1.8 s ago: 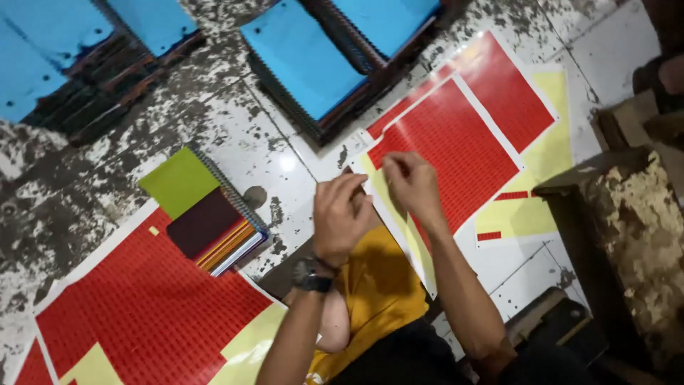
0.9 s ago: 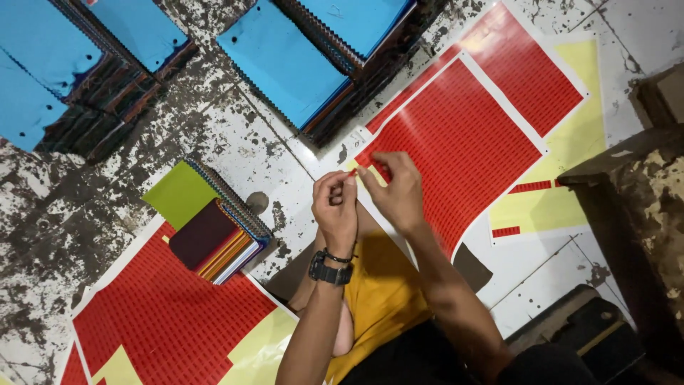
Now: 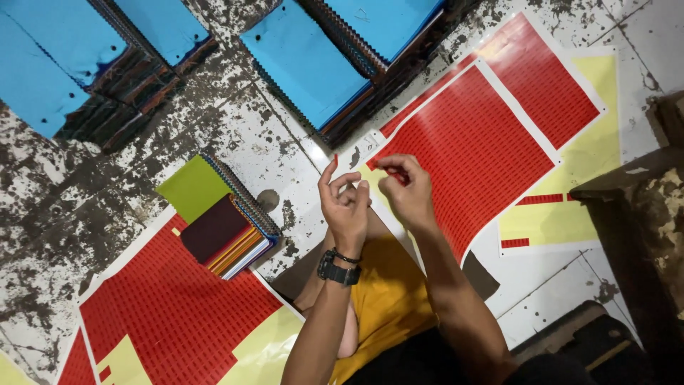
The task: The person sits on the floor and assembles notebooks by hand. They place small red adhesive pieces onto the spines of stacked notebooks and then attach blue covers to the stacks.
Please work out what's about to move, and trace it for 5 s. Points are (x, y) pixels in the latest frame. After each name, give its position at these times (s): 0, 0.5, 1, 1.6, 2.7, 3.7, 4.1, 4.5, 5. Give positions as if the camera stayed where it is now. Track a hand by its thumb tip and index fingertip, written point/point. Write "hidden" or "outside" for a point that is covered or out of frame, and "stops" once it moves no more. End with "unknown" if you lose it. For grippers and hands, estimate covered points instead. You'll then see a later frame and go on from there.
small red sticker: (391, 172) (358, 175) (351, 163) hidden hidden hidden hidden hidden hidden
small red sticker: hidden hidden (373, 178) hidden hidden hidden hidden (153, 207) (160, 207)
small red sticker: hidden hidden hidden hidden (122, 262) (169, 191) (163, 190) hidden hidden
left hand: (364, 184)/(333, 164) (361, 185)/(321, 167) (370, 187)/(322, 161) (365, 197)/(333, 159) (80, 275)/(125, 258) (167, 216)/(167, 200) (166, 213)/(162, 197) (136, 218)/(117, 194) (148, 211)/(131, 186)
right hand: (382, 184)/(377, 163) (373, 174)/(382, 164) (380, 192)/(377, 176) (363, 177)/(367, 174) (137, 253)/(134, 251) (184, 193)/(187, 192) (192, 175)/(181, 172) (198, 204)/(191, 199) (172, 196)/(168, 191)

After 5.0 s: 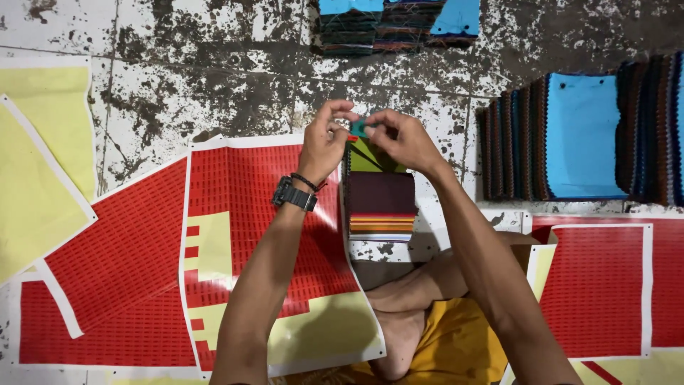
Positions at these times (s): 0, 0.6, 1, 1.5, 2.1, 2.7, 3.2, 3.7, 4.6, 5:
left hand: (340, 132)/(352, 105) (342, 139)/(355, 107) (334, 138)/(349, 131) (343, 137)/(356, 128) (334, 130)/(342, 109) (343, 138)/(354, 115) (343, 137)/(353, 116) (338, 136)/(354, 130) (340, 123)/(349, 102) (345, 127)/(356, 109)
right hand: (367, 136)/(363, 128) (367, 138)/(365, 137) (370, 136)/(368, 139) (377, 128)/(371, 116) (365, 156)/(364, 143) (369, 139)/(365, 133) (371, 135)/(367, 135) (365, 140)/(365, 136) stops

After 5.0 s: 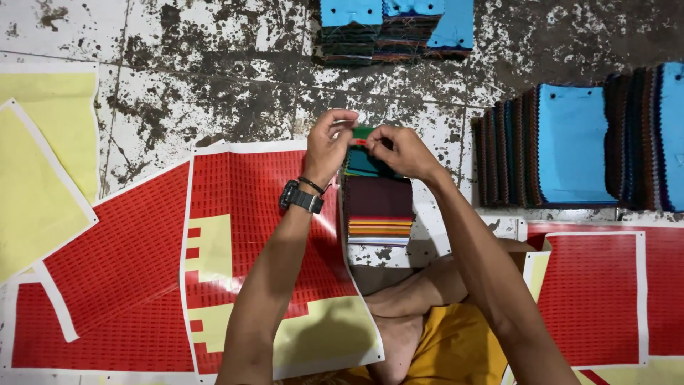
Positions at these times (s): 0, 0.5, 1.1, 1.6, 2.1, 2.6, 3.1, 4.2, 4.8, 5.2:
red sticker sheet with peeled yellow patches: (274, 255) (274, 255) (274, 255) (274, 255) (274, 255) (274, 255) (273, 250) (254, 239) (253, 249) (250, 249)
small red sticker: hidden hidden hidden hidden hidden hidden hidden hidden (264, 303) (225, 300)
left hand: (346, 134)/(356, 116) (346, 144)/(352, 140) (349, 149)/(360, 139) (357, 145)/(360, 143) (353, 165)/(358, 162) (348, 159)/(359, 160) (320, 300)/(312, 273) (264, 302)/(253, 275) (259, 315)/(257, 307) (243, 321)/(227, 298)
right hand: (368, 148)/(365, 146) (370, 139)/(369, 140) (380, 139)/(381, 133) (384, 167)/(383, 165) (387, 173)/(383, 165) (393, 170)/(383, 168) (347, 285)/(341, 274) (268, 299)/(270, 286) (281, 322)/(265, 301) (256, 313)/(259, 306)

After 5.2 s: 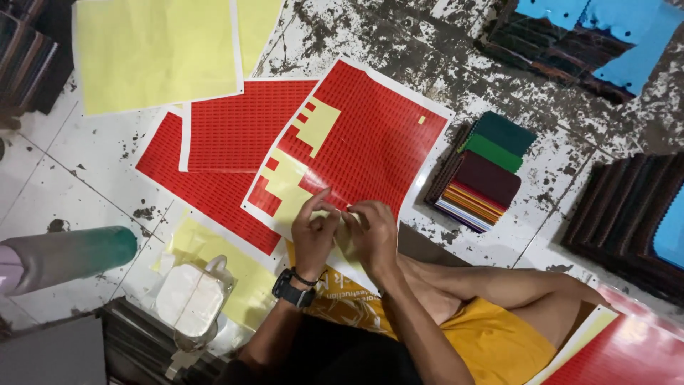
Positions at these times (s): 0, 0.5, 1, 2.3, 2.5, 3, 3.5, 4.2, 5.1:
small red sticker: (329, 189) (317, 187) (311, 188) (299, 178) (296, 181) (282, 182) (268, 180) (277, 178) (283, 179)
small red sticker: hidden hidden hidden hidden hidden (310, 203) (296, 198) stops
left hand: (335, 212)/(329, 190) (331, 213)/(310, 188) (328, 220)/(306, 190) (331, 215)/(297, 186) (325, 212)/(294, 187) (305, 205)/(280, 187) (281, 200)/(260, 182) (282, 199)/(268, 181) (290, 196)/(277, 182)
right hand: (340, 215)/(346, 211) (342, 215)/(351, 200) (336, 207)/(346, 201) (335, 212)/(335, 210) (328, 207)/(340, 192) (327, 206)/(331, 203) (318, 200)/(331, 189) stops

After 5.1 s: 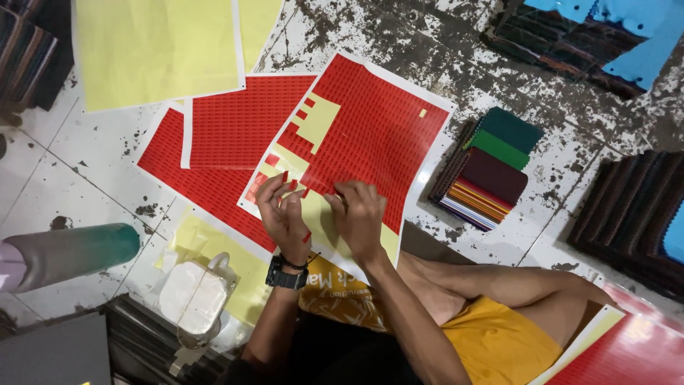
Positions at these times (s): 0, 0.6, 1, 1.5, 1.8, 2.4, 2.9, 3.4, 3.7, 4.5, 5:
right hand: (323, 195)/(335, 187) (324, 204)/(334, 191) (321, 213)/(331, 195) (324, 206)/(331, 197) (322, 204)/(329, 199) (325, 208)/(330, 206) (330, 202)/(335, 202) (330, 207)/(335, 209) (322, 204)/(328, 202) (328, 206)/(330, 201) (326, 212)/(328, 209)

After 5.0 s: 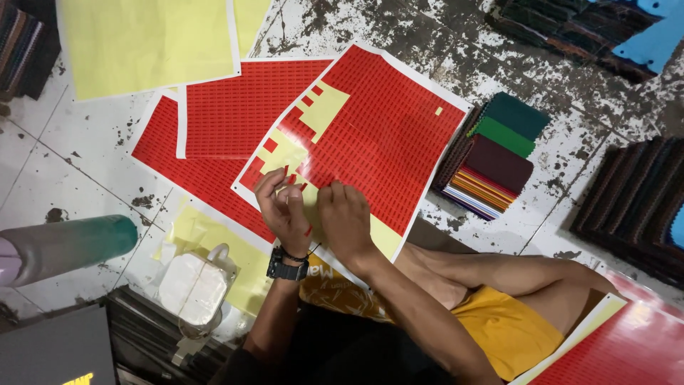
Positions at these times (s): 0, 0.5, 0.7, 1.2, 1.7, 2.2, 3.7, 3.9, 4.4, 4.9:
red sticker sheet with peeled yellow patches: (352, 161) (356, 152) (367, 143) stops
small red sticker: (285, 170) (284, 146) (333, 132) hidden hidden hidden hidden hidden hidden hidden
small red sticker: (292, 179) (305, 155) (350, 146) (538, 157) (546, 143) hidden (499, 93) (501, 101) stops
small red sticker: (303, 186) (318, 164) (358, 155) (528, 180) (535, 169) (532, 127) hidden hidden hidden hidden
small red sticker: (309, 230) (304, 216) (347, 210) (475, 202) (493, 185) (485, 151) (475, 109) (474, 116) hidden hidden
left hand: (295, 188)/(280, 172) (282, 169)/(278, 147) (319, 159)/(320, 134) (514, 154)/(525, 176) (531, 141)/(533, 164) (516, 110)/(516, 88) (479, 92)/(512, 72) (480, 97)/(517, 83) (479, 101)/(512, 74) (484, 104)/(496, 105)
right hand: (325, 202)/(327, 199) (350, 202)/(350, 201) (363, 216)/(362, 212) (537, 190)/(543, 180) (544, 176)/(543, 171) (538, 134)/(534, 135) (501, 133)/(505, 126) (511, 106)/(509, 102) (506, 115)/(501, 113) (502, 114)/(501, 113)

